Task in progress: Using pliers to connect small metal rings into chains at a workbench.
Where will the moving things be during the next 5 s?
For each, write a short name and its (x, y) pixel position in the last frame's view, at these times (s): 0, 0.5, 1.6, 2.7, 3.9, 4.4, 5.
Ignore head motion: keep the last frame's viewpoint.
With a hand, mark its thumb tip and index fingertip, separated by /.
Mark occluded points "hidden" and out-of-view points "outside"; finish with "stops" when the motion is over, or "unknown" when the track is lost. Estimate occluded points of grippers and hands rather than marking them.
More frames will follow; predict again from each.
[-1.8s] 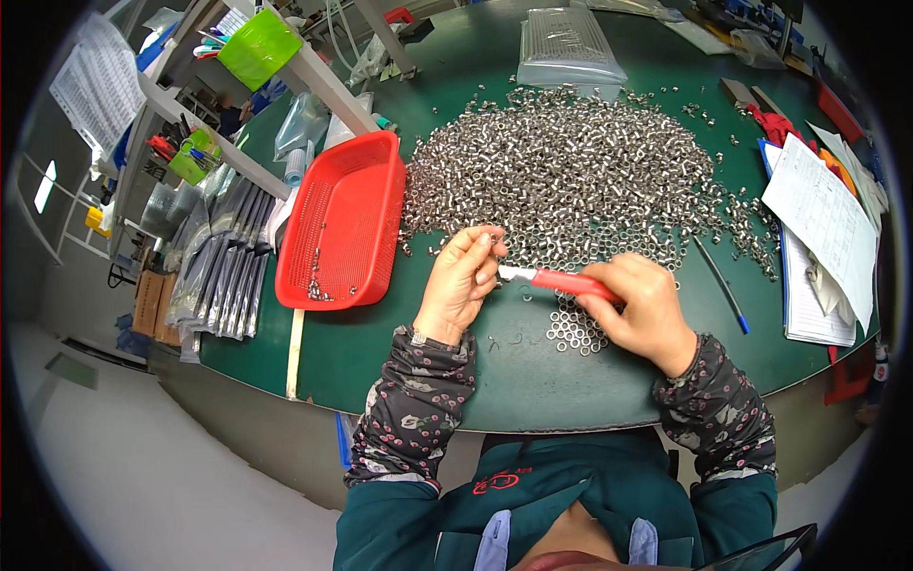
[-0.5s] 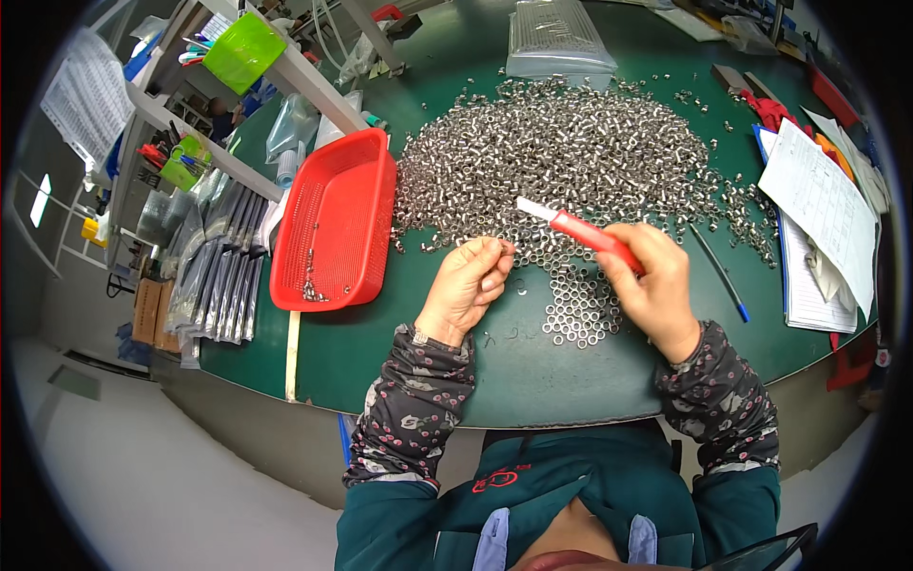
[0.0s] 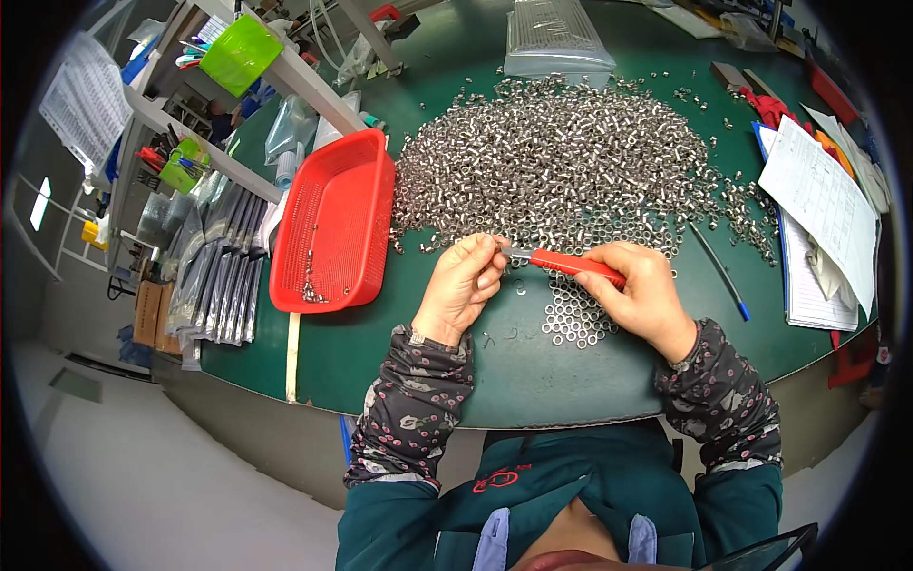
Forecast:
red utility knife: (565, 263) (578, 235) (567, 258) (568, 256) (565, 260) (601, 207) (599, 203)
left hand: (485, 237)/(503, 246) (483, 236)/(501, 247) (488, 241)/(495, 231) (485, 240)/(494, 235) (486, 236)/(505, 244) (467, 236)/(486, 243) (546, 290)/(541, 277)
right hand: (582, 278)/(587, 264) (595, 259)/(605, 243) (583, 274)/(588, 261) (587, 271)/(592, 256) (581, 279)/(587, 262) (614, 232)/(620, 212) (610, 227)/(615, 211)

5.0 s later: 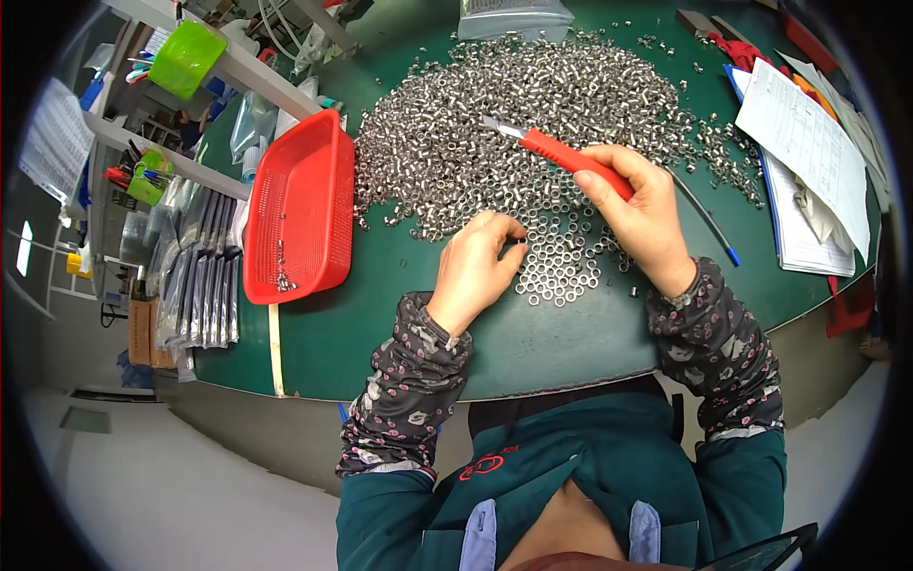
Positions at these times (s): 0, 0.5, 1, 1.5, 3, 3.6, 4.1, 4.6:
red utility knife: (562, 154) (540, 192) (534, 212) stops
left hand: (520, 252)/(513, 239) (445, 209)/(453, 198) (435, 198)/(452, 201) (441, 199)/(459, 200) (450, 205)/(458, 196) (449, 204)/(463, 204) (450, 202)/(463, 207) (449, 201)/(460, 211)
right hand: (577, 178)/(581, 162) (558, 210)/(561, 192) (551, 229)/(556, 211) stops

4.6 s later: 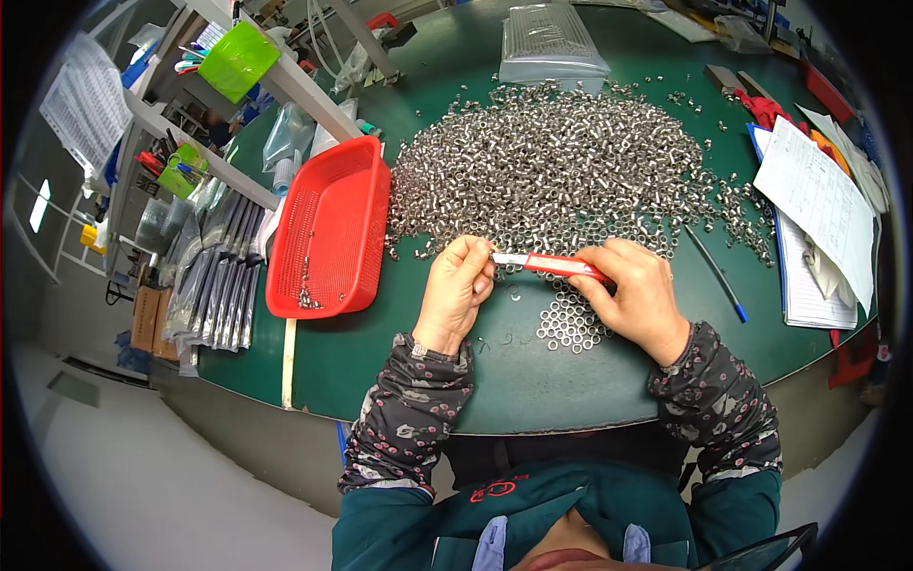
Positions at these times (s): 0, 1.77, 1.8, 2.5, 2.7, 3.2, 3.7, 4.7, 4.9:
handful of small metal rings: (492, 254) (503, 277) (503, 278) (483, 251) (485, 246) (490, 248) stops
left hand: (480, 240)/(489, 251) (502, 268)/(488, 287) (502, 269)/(488, 288) (471, 237)/(482, 254) (470, 240)/(482, 241) (480, 245)/(488, 241) (482, 247)/(489, 243) (484, 245)/(493, 249) (478, 240)/(490, 253)
right hand: (576, 280)/(584, 263) (587, 287)/(586, 264) (587, 287)/(586, 264) (591, 272)/(593, 245) (581, 278)/(586, 262) (574, 279)/(578, 266) (574, 279)/(577, 266) (579, 277)/(586, 260) (579, 276)/(587, 256)

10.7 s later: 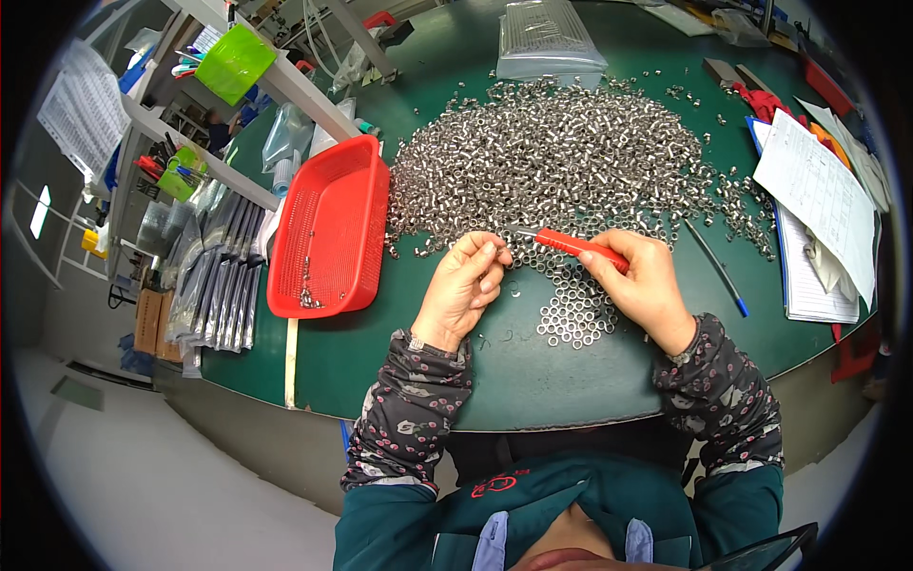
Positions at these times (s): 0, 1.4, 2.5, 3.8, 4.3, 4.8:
red utility knife: (569, 244) hidden (570, 239) (559, 260) stops
left hand: (487, 244)/(496, 244) (480, 241)/(494, 239) (544, 284)/(539, 273) (474, 243)/(484, 233) (481, 244)/(494, 236) (483, 241)/(495, 239)

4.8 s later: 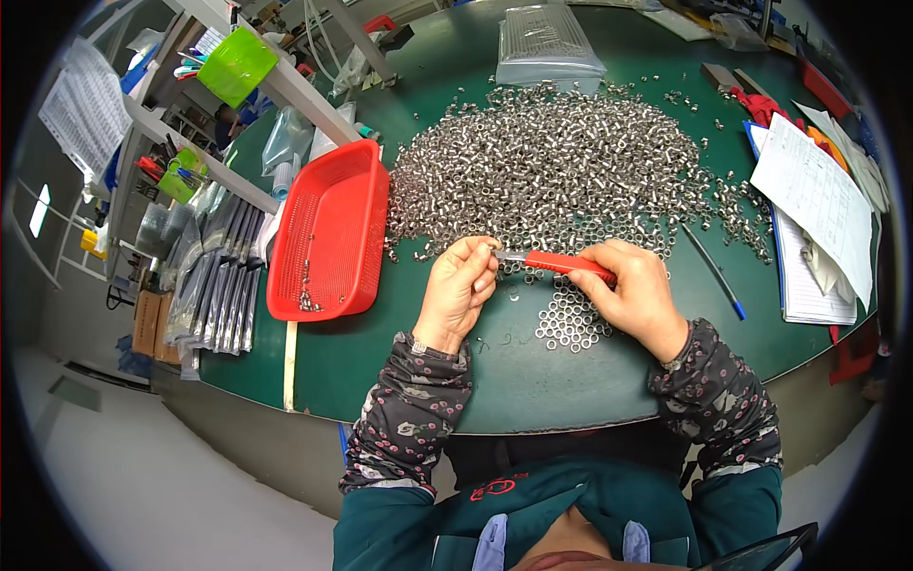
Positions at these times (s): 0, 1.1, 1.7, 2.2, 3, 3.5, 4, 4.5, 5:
handful of small metal rings: (494, 251) (492, 255) (489, 257) (488, 268) (499, 282) (505, 282) (488, 248) stops
left hand: (482, 246)/(494, 244) (482, 243)/(490, 252) (478, 240)/(489, 258) (484, 248)/(482, 274) (498, 271)/(485, 289) (505, 274)/(492, 294) (474, 244)/(488, 246) (484, 249)/(492, 240) (483, 248)/(494, 245)
right hand: (575, 275)/(583, 265) (576, 278)/(585, 262) (574, 280)/(584, 264) (576, 284)/(582, 265) (583, 287)/(586, 264) (593, 281)/(588, 259) (585, 277)/(590, 255) (573, 277)/(578, 266) (573, 277)/(581, 263)

